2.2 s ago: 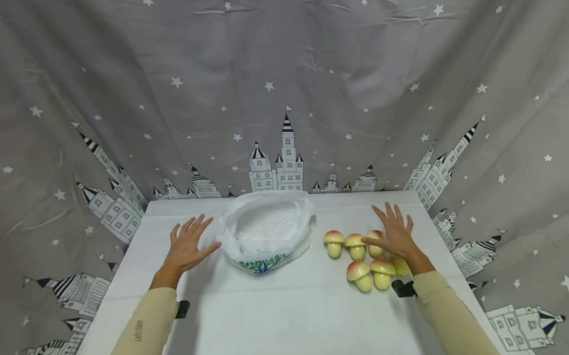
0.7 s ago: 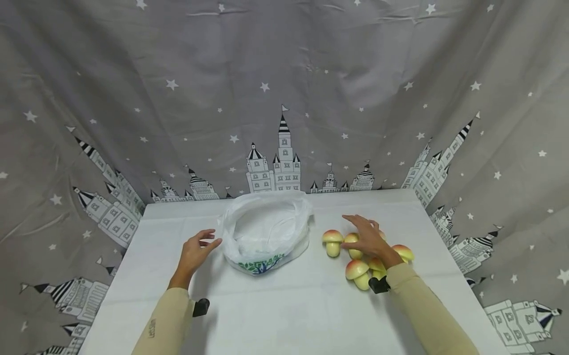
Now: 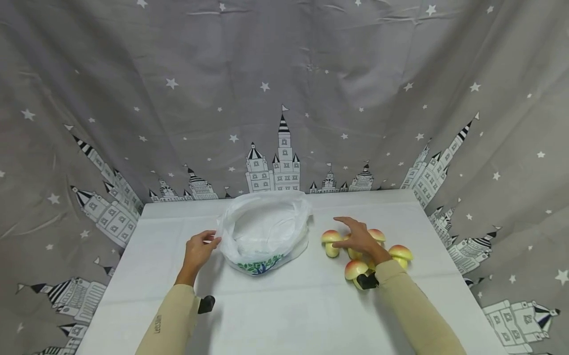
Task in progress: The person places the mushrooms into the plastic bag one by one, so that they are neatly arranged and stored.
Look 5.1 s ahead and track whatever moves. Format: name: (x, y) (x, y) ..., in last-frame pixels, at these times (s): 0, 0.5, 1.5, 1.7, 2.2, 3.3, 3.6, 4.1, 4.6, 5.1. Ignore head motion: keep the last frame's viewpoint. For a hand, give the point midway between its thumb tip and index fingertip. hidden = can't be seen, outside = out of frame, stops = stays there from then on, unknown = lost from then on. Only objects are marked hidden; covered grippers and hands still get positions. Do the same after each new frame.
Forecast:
yellow mushroom with red-tipped cap: (332, 243) (332, 243) (332, 243) (330, 242) (330, 242) (327, 235) (327, 233) (324, 228) (316, 221) (301, 213)
right hand: (323, 231) (320, 232) (319, 235) (319, 236) (318, 236) (315, 229) (315, 227) (314, 222) (307, 216) (292, 209)

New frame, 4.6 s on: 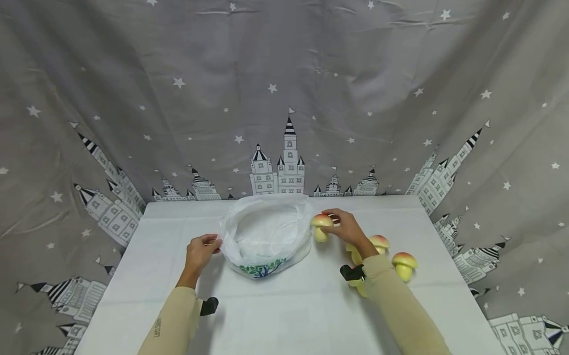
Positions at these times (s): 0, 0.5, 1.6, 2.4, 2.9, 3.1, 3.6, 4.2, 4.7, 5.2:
yellow mushroom with red-tipped cap: (321, 226) (306, 217) (270, 217) (255, 223) (252, 225) stops
right hand: (311, 219) (297, 212) (259, 213) (246, 219) (244, 220) (243, 220) (241, 219) (251, 220) (272, 213) (298, 213)

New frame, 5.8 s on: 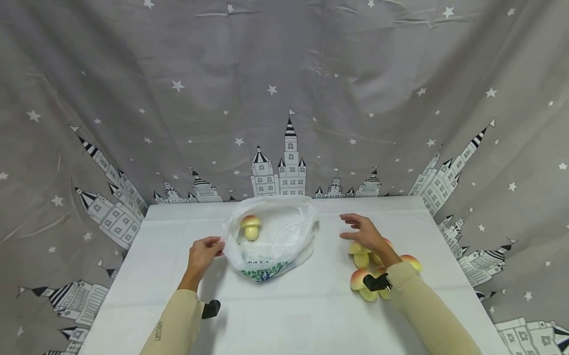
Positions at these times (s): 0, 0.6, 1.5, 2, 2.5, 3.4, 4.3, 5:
yellow mushroom with red-tipped cap: (360, 254) (360, 254) (355, 255) (353, 255) (351, 255) (340, 244) (326, 235) (311, 226)
right hand: (329, 225) (342, 237) (343, 247) (339, 249) (337, 247) (328, 237) (315, 228) (301, 220)

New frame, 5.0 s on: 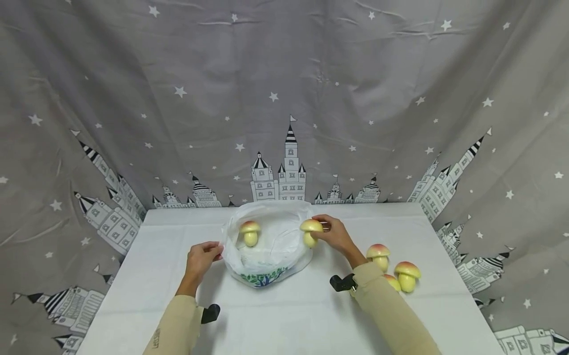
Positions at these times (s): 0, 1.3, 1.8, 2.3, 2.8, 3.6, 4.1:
yellow mushroom with red-tipped cap: (311, 232) (284, 226) (278, 228) (273, 229) stops
right hand: (301, 225) (273, 220) (267, 221) (263, 223) (261, 225) (260, 221) (270, 221)

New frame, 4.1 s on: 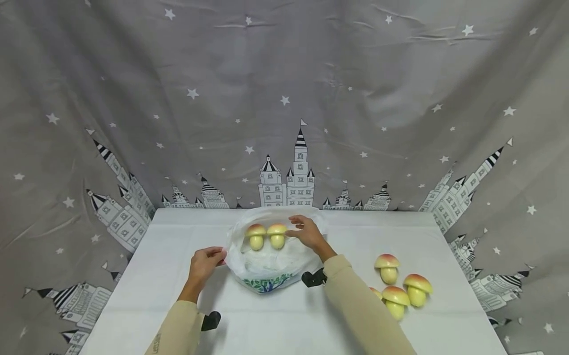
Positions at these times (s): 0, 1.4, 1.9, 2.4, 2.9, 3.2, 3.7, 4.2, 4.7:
yellow mushroom with red-tipped cap: (387, 267) (387, 267) (387, 267) (387, 267) (386, 267) (386, 267) (379, 264) (372, 259) (364, 253)
right hand: (277, 225) (344, 233) (375, 244) (374, 257) (373, 260) (372, 260) (366, 256) (360, 251) (351, 245)

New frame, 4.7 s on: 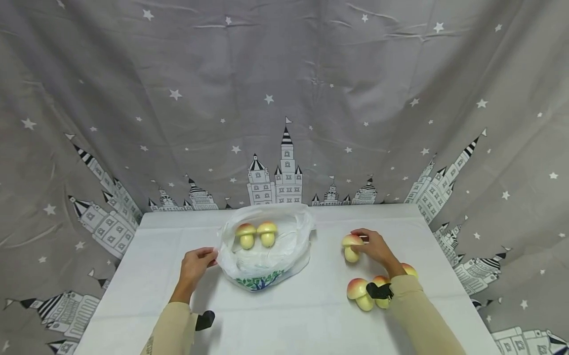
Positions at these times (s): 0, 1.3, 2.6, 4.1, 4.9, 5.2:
yellow mushroom with red-tipped cap: (352, 247) (324, 232) (293, 227) (287, 231) stops
right hand: (340, 239) (316, 225) (285, 220) (278, 225) (283, 224) (300, 226)

